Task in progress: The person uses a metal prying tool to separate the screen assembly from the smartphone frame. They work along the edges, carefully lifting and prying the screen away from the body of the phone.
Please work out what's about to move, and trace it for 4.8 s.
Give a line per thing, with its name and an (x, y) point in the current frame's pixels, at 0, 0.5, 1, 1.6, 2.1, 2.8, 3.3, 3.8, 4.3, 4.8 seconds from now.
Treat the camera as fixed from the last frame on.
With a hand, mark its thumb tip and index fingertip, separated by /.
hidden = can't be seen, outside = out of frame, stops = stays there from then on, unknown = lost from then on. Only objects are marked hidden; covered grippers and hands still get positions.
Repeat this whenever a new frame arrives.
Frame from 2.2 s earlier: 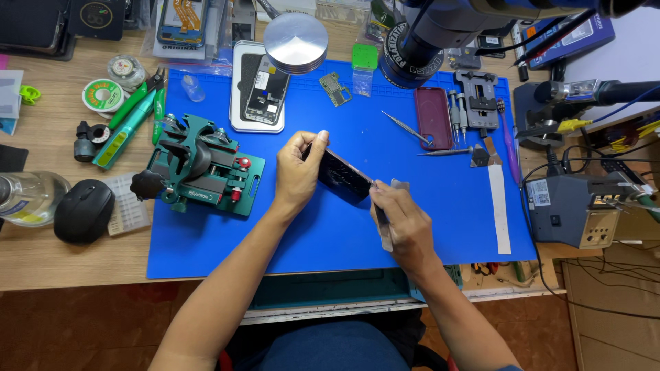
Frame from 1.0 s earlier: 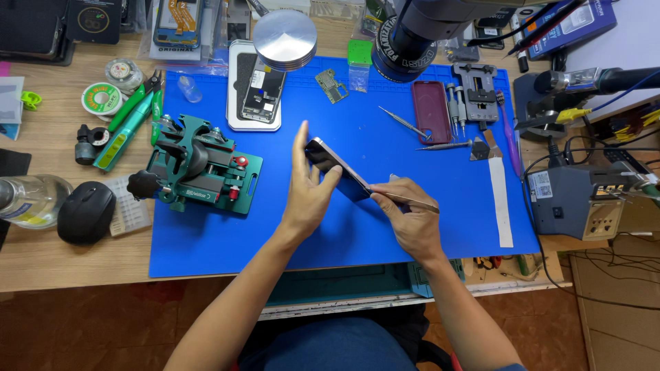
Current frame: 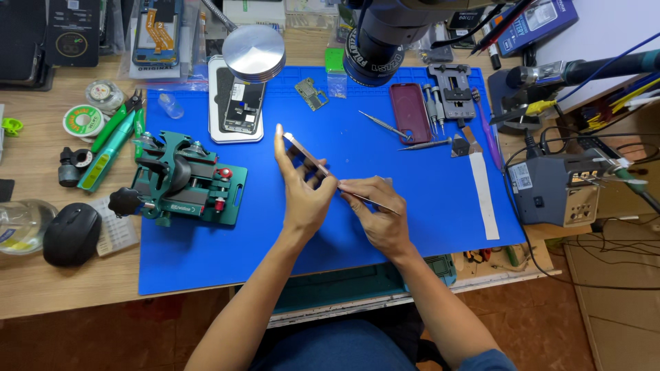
smartphone with cracked screen: (311, 160) (303, 155) (301, 166) (298, 167) (302, 173) (305, 178) (308, 180) (314, 181) stops
flat metal prying tool: (371, 202) (385, 202) (361, 221) (351, 221) (350, 218) (349, 220) (364, 200) (373, 175) (370, 184) (380, 196)
left hand: (333, 181)/(277, 127) (321, 179)/(269, 119) (318, 172)/(263, 138) (317, 170)/(266, 142) (296, 155)/(276, 152) (296, 159)/(282, 162) (300, 160)/(285, 163) (307, 162)/(292, 164) (307, 159)/(292, 161) (298, 153)/(284, 156)
right hand: (342, 192)/(341, 187) (356, 188)/(355, 184) (333, 197)/(333, 195) (329, 190)/(325, 192) (329, 189)/(327, 190) (327, 191)/(323, 192) (330, 184)/(333, 184) (337, 180)/(343, 181) (335, 182)/(340, 180) (345, 185)/(351, 185)

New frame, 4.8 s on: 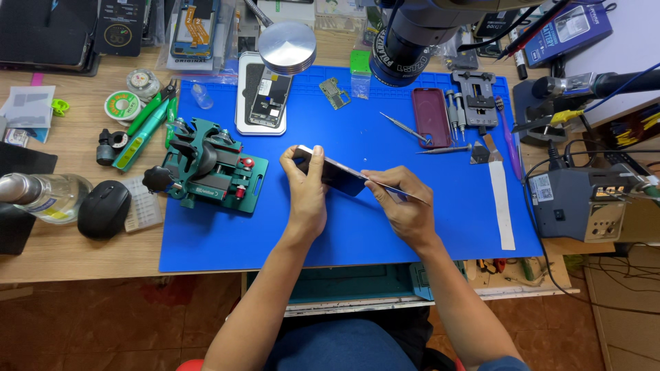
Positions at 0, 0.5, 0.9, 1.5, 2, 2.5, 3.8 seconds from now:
smartphone with cracked screen: (332, 171) (329, 171) (330, 172) (332, 165) (328, 163) (318, 161) (315, 161)
flat metal prying tool: (398, 192) (383, 211) (390, 190) (396, 195) (390, 195) (393, 196) (387, 157)
left hand: (320, 146)/(306, 149) (324, 150)/(301, 152) (327, 153)/(304, 152) (344, 161)/(299, 131) (348, 178)/(289, 126) (333, 173)/(283, 129) (327, 172)/(281, 134)
right hand: (364, 180)/(369, 180) (364, 187)/(362, 190) (363, 182)/(365, 182) (362, 188)/(365, 186) (358, 188)/(360, 186) (363, 187)/(381, 176) (348, 183)/(340, 172)

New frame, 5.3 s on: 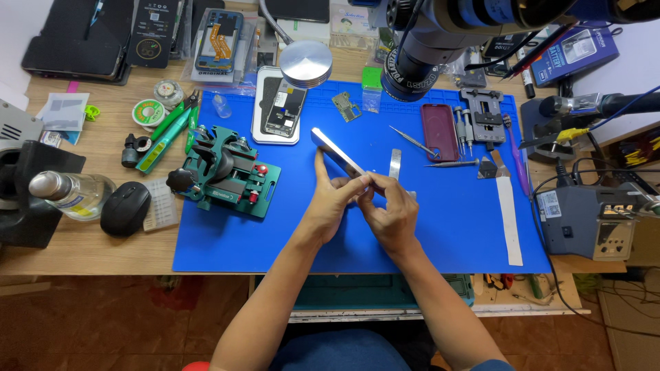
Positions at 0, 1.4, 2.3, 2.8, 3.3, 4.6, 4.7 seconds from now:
smartphone with cracked screen: (341, 158) (352, 159) (349, 163) (345, 165) (348, 166) (295, 142) (293, 142)
flat metal prying tool: (395, 167) (395, 167) (395, 167) (395, 167) (395, 167) (361, 159) (360, 155)
left hand: (373, 177)/(319, 149) (369, 190)/(325, 148) (364, 184)/(319, 139) (362, 188)/(314, 135) (369, 197)/(314, 142) (315, 176)/(264, 118) (310, 174)/(262, 117)
right hand: (371, 183)/(368, 173) (380, 191)/(382, 180) (371, 192)/(368, 182) (370, 195)/(367, 187) (373, 193)/(370, 185) (351, 174)/(376, 136) (347, 174)/(371, 140)

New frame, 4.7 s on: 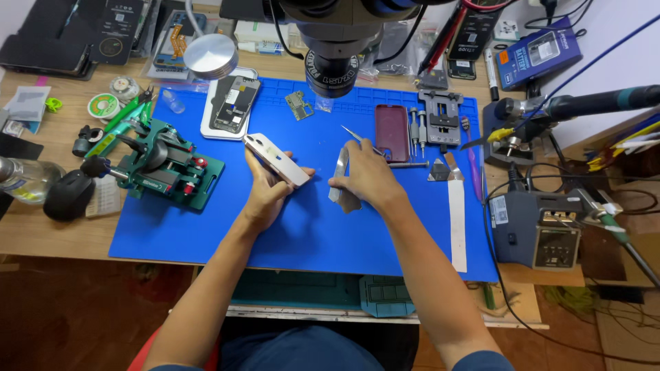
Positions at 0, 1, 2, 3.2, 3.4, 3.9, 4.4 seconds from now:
smartphone with cracked screen: (277, 161) (318, 176) (323, 179) (327, 173) stops
flat metal prying tool: (340, 168) (366, 170) (364, 231) (373, 221) (372, 221) (373, 219) (371, 211)
left hand: (295, 188)/(247, 141) (340, 196)/(292, 160) (340, 199)/(296, 160) (345, 197)/(300, 149) (344, 197)/(299, 149) (343, 199)/(302, 146) (349, 201)/(304, 147)
right hand: (329, 186)/(348, 153) (354, 170)/(373, 127) (345, 211)/(352, 221) (351, 209)/(354, 211) (348, 209)/(352, 210) (348, 208)/(353, 210) (347, 195)/(353, 201)

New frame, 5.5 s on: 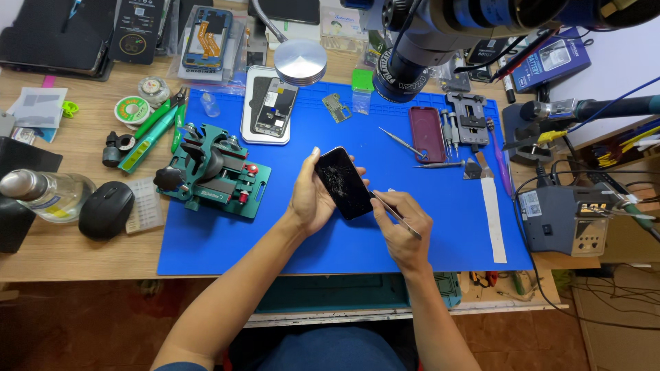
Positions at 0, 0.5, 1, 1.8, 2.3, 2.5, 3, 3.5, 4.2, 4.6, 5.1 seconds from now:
smartphone with cracked screen: (343, 183) (346, 184) (348, 187) (351, 189) (352, 190) (352, 191) (351, 191) (347, 193) (351, 200) (343, 190) (343, 190)
flat metal prying tool: (396, 214) (399, 218) (396, 218) (397, 216) (398, 217) (399, 218) (401, 212) (409, 200) (394, 201) (415, 211) (403, 215)
left hand: (314, 149)/(352, 156) (318, 147)/(356, 156) (323, 149)/(360, 160) (327, 152)/(363, 162) (330, 156)/(366, 166) (330, 157)/(366, 166) (329, 156)/(359, 164) (326, 159)/(347, 167) (336, 166)/(354, 175) (314, 155)/(346, 164) (318, 155)/(348, 166)
right hand: (373, 198)/(377, 193) (376, 195)/(379, 193) (372, 191)/(375, 193) (375, 188)/(379, 193) (376, 188)/(381, 194) (375, 188)/(381, 194) (372, 186)/(376, 191) (367, 188)/(369, 190) (366, 182)/(371, 184) (377, 197)/(381, 195) (371, 199)/(375, 196)

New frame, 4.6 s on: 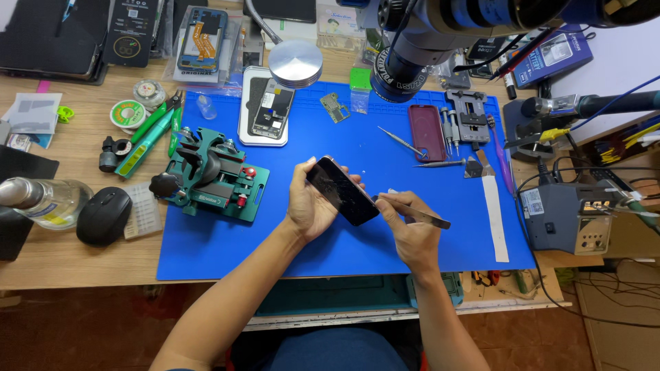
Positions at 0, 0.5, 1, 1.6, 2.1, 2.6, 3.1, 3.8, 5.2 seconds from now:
flat metal prying tool: (416, 213) (403, 217) (393, 214) (393, 218) (392, 219) (386, 216) (388, 210) (387, 214) (381, 214)
left hand: (312, 158)/(345, 166) (316, 158)/(347, 168) (319, 158)/(341, 167) (321, 160)/(344, 168) (321, 160)/(342, 168) (325, 161)/(345, 171) (321, 160)/(337, 177) (325, 160)/(336, 176) (327, 162)/(337, 180)
right hand: (376, 200)/(381, 197) (370, 201)/(375, 198) (364, 193)/(369, 193) (366, 194)/(370, 192) (365, 193)/(370, 192) (361, 187)/(366, 189) (356, 189)/(362, 188) stops

